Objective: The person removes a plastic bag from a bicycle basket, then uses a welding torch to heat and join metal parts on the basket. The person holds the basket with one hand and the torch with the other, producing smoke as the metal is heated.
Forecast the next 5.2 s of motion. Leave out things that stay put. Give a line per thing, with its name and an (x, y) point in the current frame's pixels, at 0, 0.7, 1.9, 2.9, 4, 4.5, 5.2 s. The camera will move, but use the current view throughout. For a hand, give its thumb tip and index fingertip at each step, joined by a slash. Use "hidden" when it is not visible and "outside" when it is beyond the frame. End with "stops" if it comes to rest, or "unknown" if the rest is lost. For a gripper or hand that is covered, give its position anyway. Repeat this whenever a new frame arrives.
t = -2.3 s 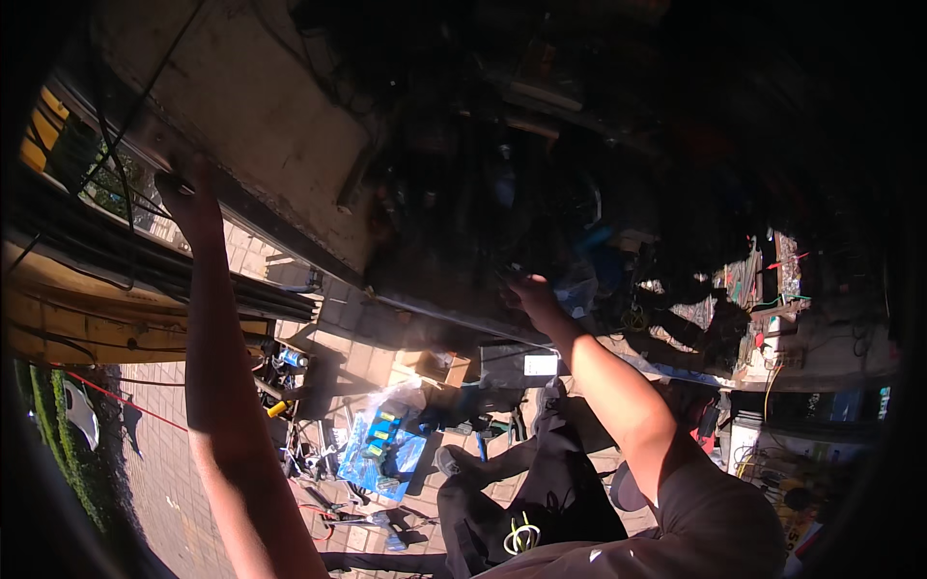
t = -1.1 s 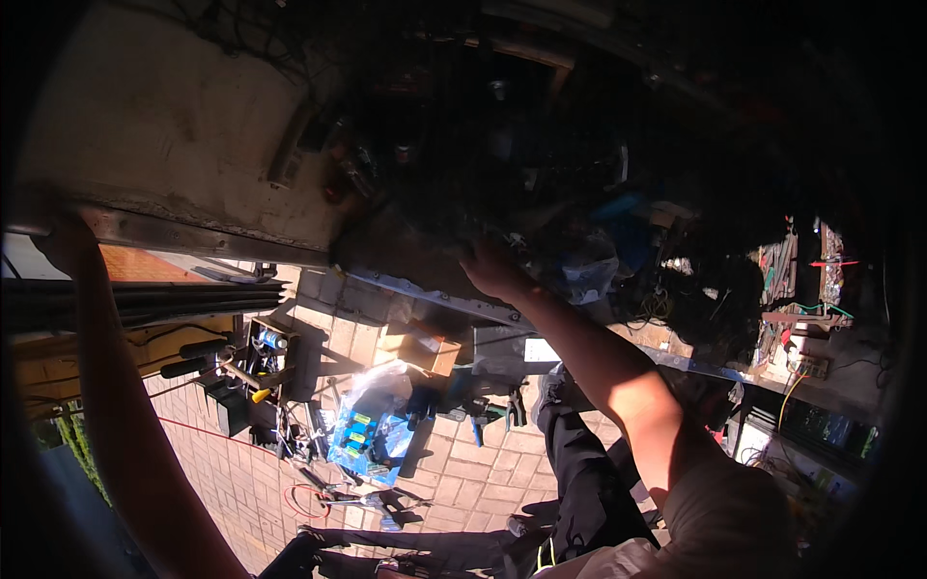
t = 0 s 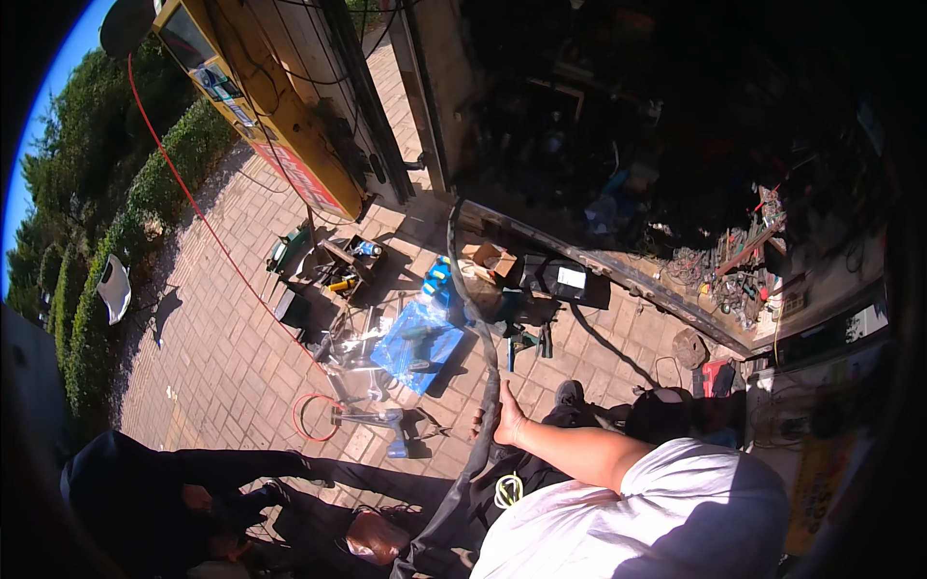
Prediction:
long black sleeved hose: (490, 384) (420, 430) (450, 406) (452, 426) stops
left hand: (492, 474)/(484, 458) (413, 532)/(413, 528) (389, 525)/(399, 522) (467, 238)/(467, 243) (475, 207)/(471, 210) (419, 88)/(396, 90) (378, 65)/(351, 60)
right hand: (508, 377)/(482, 405) (391, 528)/(381, 544) (598, 375)/(604, 375) (526, 220)/(526, 217) (516, 226)/(517, 214) (545, 234)/(546, 225) (448, 186)/(448, 189)

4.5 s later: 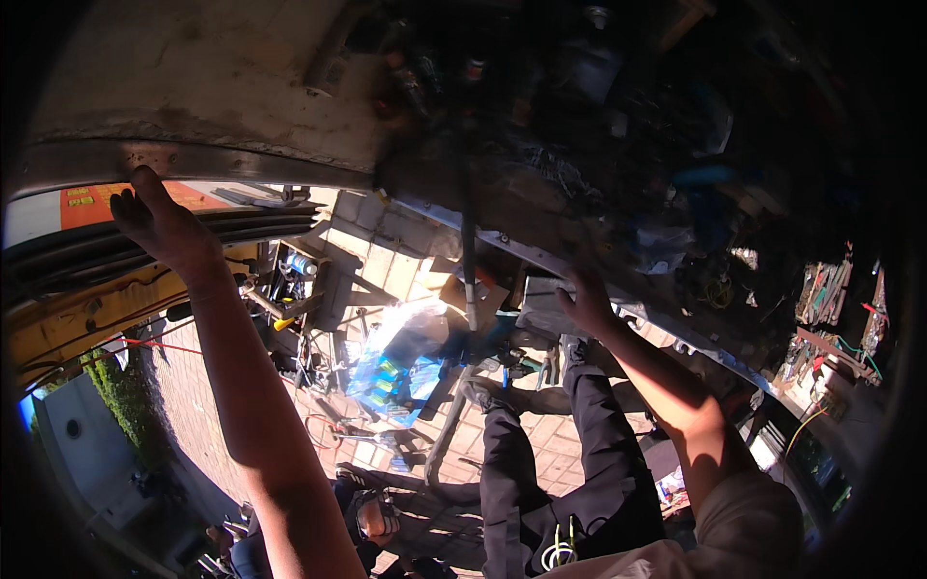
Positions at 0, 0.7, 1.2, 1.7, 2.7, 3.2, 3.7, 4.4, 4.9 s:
thin curved rubber hose: hidden hidden hidden hidden hidden hidden (448, 256) (598, 404) (531, 429)
metal hose cutter pliers: hidden hidden hidden hidden hidden (562, 257) (522, 468) (526, 564) (547, 551)
left hand: (145, 162)/(128, 175) (68, 171)/(43, 201) (74, 172)/(64, 207) (96, 185)/(83, 182) (95, 209)/(77, 202) (108, 160)/(114, 164) (468, 574)/(490, 565) outside (528, 574)/(522, 574)
right hand: (557, 294)/(563, 274) (368, 201)/(371, 201) (361, 90)/(377, 80) (344, 81)/(360, 81) (500, 107)/(516, 96) (602, 287)/(603, 296) (570, 564)/(555, 539) (554, 521)/(563, 522) (548, 486)/(545, 493)

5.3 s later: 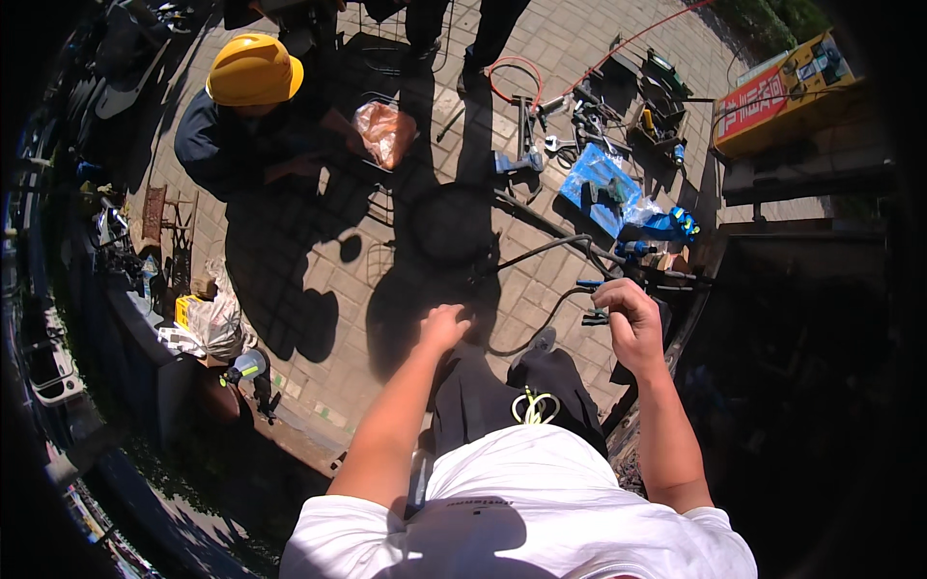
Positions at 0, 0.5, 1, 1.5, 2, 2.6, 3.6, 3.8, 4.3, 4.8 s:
metal hose cutter pliers: (430, 303) (495, 255) stops
left hand: (466, 327)/(459, 306) (389, 412)/(383, 409) (387, 378)/(386, 380) (339, 330)/(344, 332) (339, 338)/(344, 338) (302, 250)/(306, 257) (384, 135)/(388, 115) (388, 146)/(391, 133) (376, 127)/(371, 111) (382, 128)/(373, 113)
right hand: (614, 316)/(602, 309) (668, 461)/(666, 507) (532, 273)/(523, 265) (554, 283)/(553, 285) (474, 225)/(477, 227) (446, 248)/(449, 252) (419, 120)/(424, 111) (425, 130)/(431, 119) (505, 136)/(513, 139) (537, 149)/(544, 151)

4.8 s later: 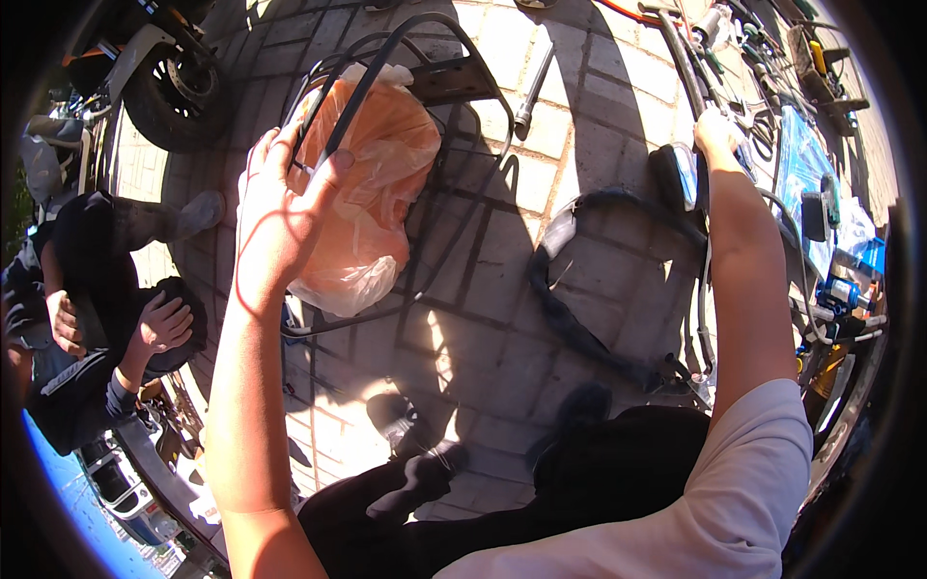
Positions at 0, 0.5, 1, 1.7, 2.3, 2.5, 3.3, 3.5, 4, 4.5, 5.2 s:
black wire bicycle basket: (384, 174) (380, 183) (391, 173) (368, 206) (370, 202) (365, 204) (370, 187) (375, 178) (356, 174) (384, 199) (384, 200)
orange plastic bag: (362, 188) (362, 188) (362, 188) (362, 188) (362, 188) (362, 188) (362, 188) (348, 175) (330, 168) (330, 179) (330, 179)
long dark-handled hammer: (687, 75) (670, 74) (684, 65) (507, 204) (484, 215) (463, 205) (510, 231) (517, 233) (518, 232) (512, 227) (479, 227)
left hand: (335, 164)/(296, 127) (333, 154)/(304, 119) (317, 155)/(286, 125) (340, 138)/(321, 106) (340, 127)/(315, 103) (341, 131)/(323, 101) (303, 130)/(258, 85) (435, 213)/(453, 185) (389, 202)/(382, 168) (317, 176)/(293, 133) (308, 171)/(304, 128)
right hand: (703, 117)/(712, 118) (691, 127)/(697, 122) (681, 96)/(691, 101) (532, 290)/(550, 285) (493, 292)/(513, 286) (493, 285)/(515, 282) (535, 297)/(554, 299) (537, 298)/(552, 300) (541, 295)/(558, 296) (534, 296)/(552, 296) (494, 299)/(515, 295)

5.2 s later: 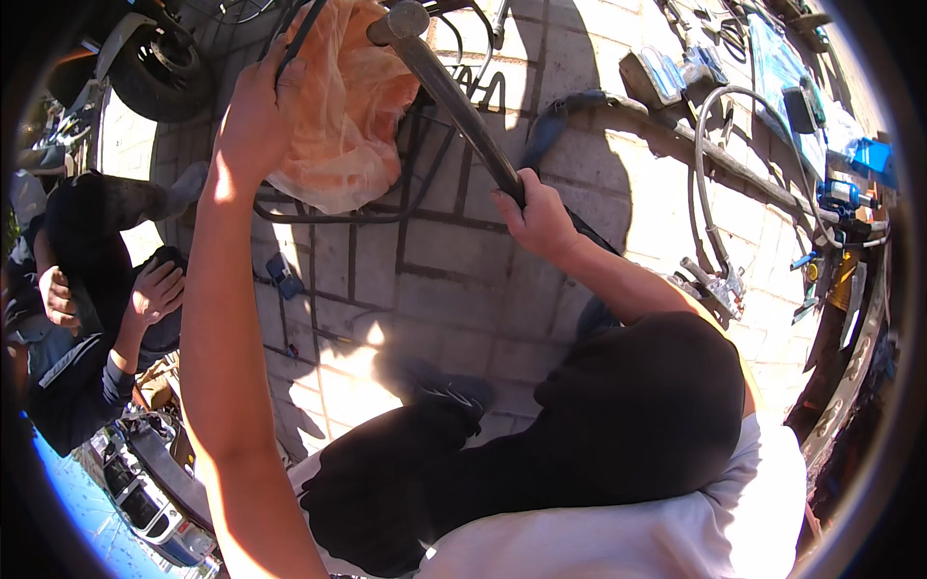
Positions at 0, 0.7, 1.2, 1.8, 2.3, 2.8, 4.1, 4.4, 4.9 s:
black wire bicycle basket: (369, 101) (345, 77) stops
long dark-handled hammer: (466, 119) (629, 180) (590, 207) (528, 319) (499, 287) (516, 305) (506, 293) stops
left hand: (295, 62)/(290, 35) (232, 89)/(202, 59) (466, 535)/(481, 464) (466, 538)/(492, 512) outside (450, 548)/outside outside outside (405, 527)/(419, 516)
right hand: (492, 191)/(514, 190) (632, 253)/(646, 247) (648, 284)/(655, 263) (580, 348)/(601, 333) (561, 329)/(582, 315) (568, 337)/(590, 323) (568, 326)/(588, 312) (573, 322)/(592, 316) (564, 321)/(580, 321)

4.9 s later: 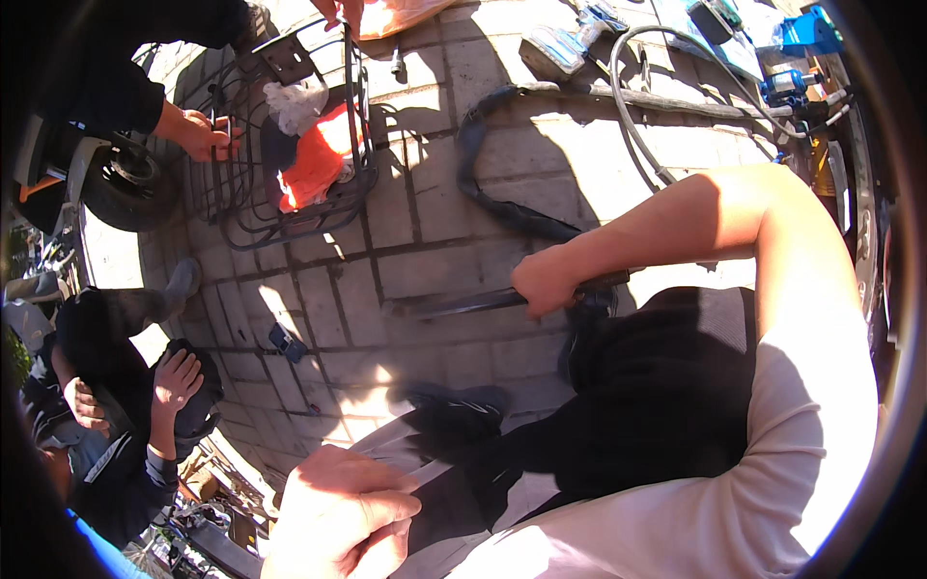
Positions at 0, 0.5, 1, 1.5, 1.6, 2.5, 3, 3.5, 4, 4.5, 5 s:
black wire bicycle basket: (287, 142) (287, 142) (287, 142) (287, 142) (287, 142) (294, 143) (294, 154) (272, 160) (250, 197) (254, 191) (258, 196)
long dark-handled hammer: (478, 303) (473, 300) (472, 298) (473, 299) (472, 299) (502, 291) (497, 292) (524, 288) (438, 144) (376, 169) (369, 123)
left hand: (407, 520)/(411, 505) (434, 493)/(421, 458) (434, 499)/(422, 458) (434, 493)/(422, 453) (437, 492)/(424, 451) (361, 102)/(376, 98) (241, 159)/(225, 159) (197, 202)/(198, 197) (220, 202)/(205, 199) (240, 200)/(228, 195) (241, 202)/(228, 194)
right hand: (539, 307)/(557, 302) (537, 309)/(563, 295) (534, 311)/(566, 295) (536, 306)/(564, 292) (537, 307)/(565, 291) (543, 315)/(566, 304) (542, 318)/(566, 306) (563, 318)/(582, 296) (495, 207)/(507, 193) (419, 201)/(441, 193) (403, 188)/(416, 176)

